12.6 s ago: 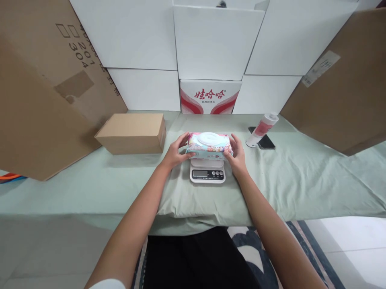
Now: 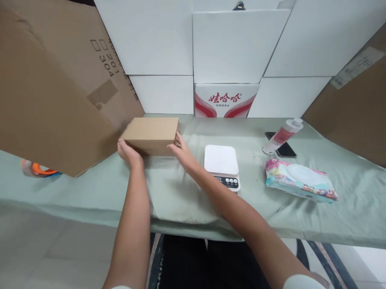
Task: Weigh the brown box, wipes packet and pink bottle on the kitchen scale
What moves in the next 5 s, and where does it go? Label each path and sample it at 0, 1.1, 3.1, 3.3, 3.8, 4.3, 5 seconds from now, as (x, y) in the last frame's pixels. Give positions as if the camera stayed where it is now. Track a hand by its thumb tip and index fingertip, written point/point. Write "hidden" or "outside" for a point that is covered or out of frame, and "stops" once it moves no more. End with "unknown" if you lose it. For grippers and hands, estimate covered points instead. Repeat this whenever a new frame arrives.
small brown cardboard box: (150, 135) (229, 143) (159, 135) (158, 135) (156, 131) stops
pink and white bottle: (282, 136) (282, 136) (282, 136) (282, 136) (282, 136) (281, 134) (244, 125)
left hand: (119, 139)/(125, 137) (193, 157)/(190, 144) unknown
right hand: (166, 145)/(174, 131) (254, 157)/(261, 142) (175, 144)/(179, 133) (184, 143)/(188, 129) (283, 130)/(311, 130) (265, 143)/(286, 139) (232, 141)/(236, 131)

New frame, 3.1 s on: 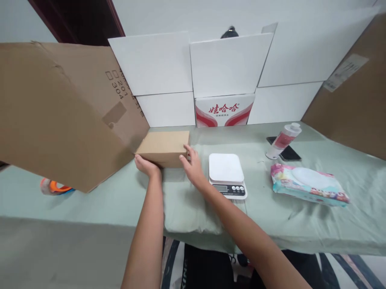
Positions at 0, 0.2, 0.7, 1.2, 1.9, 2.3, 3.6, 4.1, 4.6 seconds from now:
pink and white bottle: (283, 140) (283, 140) (283, 140) (280, 139) (243, 133) (230, 146) (250, 138) (268, 140) (269, 140)
right hand: (179, 155)/(182, 144) (187, 153)/(191, 140) (282, 135)/(310, 133) (267, 149)/(286, 143) (234, 149)/(236, 139) (227, 158)/(227, 149) (241, 150)/(246, 141) (259, 146)/(270, 141) (260, 154)/(288, 141)

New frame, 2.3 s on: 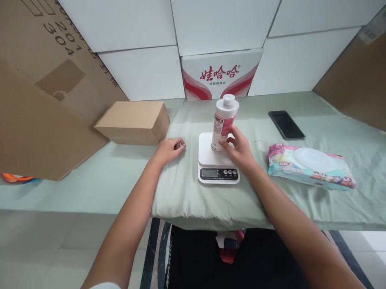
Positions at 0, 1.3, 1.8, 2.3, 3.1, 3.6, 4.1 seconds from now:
colorful wet wipes packet: (311, 167) (311, 167) (311, 167) (311, 167) (292, 159) (218, 137) (219, 138)
pink and white bottle: (224, 123) (252, 111) (273, 114) stops
left hand: (184, 146)/(183, 149) (184, 146)/(183, 149) (184, 146)/(183, 149) (183, 144)/(179, 150) (279, 175)/(279, 134) (213, 152)/(202, 124) (214, 150)/(202, 125)
right hand: (219, 139)/(220, 127) (238, 127)/(246, 115) (261, 123)/(275, 116) (261, 133)/(302, 115) (327, 156)/(314, 144) (239, 136)/(239, 121) (246, 132)/(241, 121)

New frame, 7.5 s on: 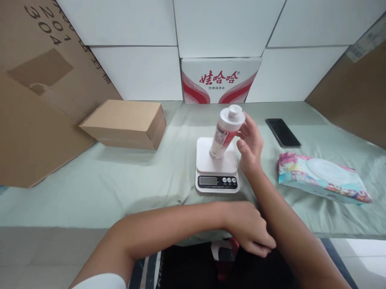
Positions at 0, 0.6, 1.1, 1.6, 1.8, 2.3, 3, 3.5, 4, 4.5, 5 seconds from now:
pink and white bottle: (226, 132) (271, 112) (281, 123) stops
left hand: (267, 253)/(257, 244) (267, 252)/(254, 242) (266, 253)/(254, 240) (112, 116)/(140, 125) (73, 132)/(74, 131) (89, 135)/(81, 133) (92, 135)/(86, 132) (93, 134)/(87, 132) (93, 134)/(88, 132) (102, 122)/(82, 113) (199, 131)/(203, 127)
right hand: (235, 140)/(235, 118) (252, 123)/(261, 117) (268, 124)/(287, 120) (209, 133)/(213, 115) (158, 143)/(167, 124) (165, 154)/(175, 137) (166, 156)/(179, 141) (167, 156)/(178, 141) (162, 158)/(172, 142) (176, 154)/(181, 134) (224, 183)/(240, 161)

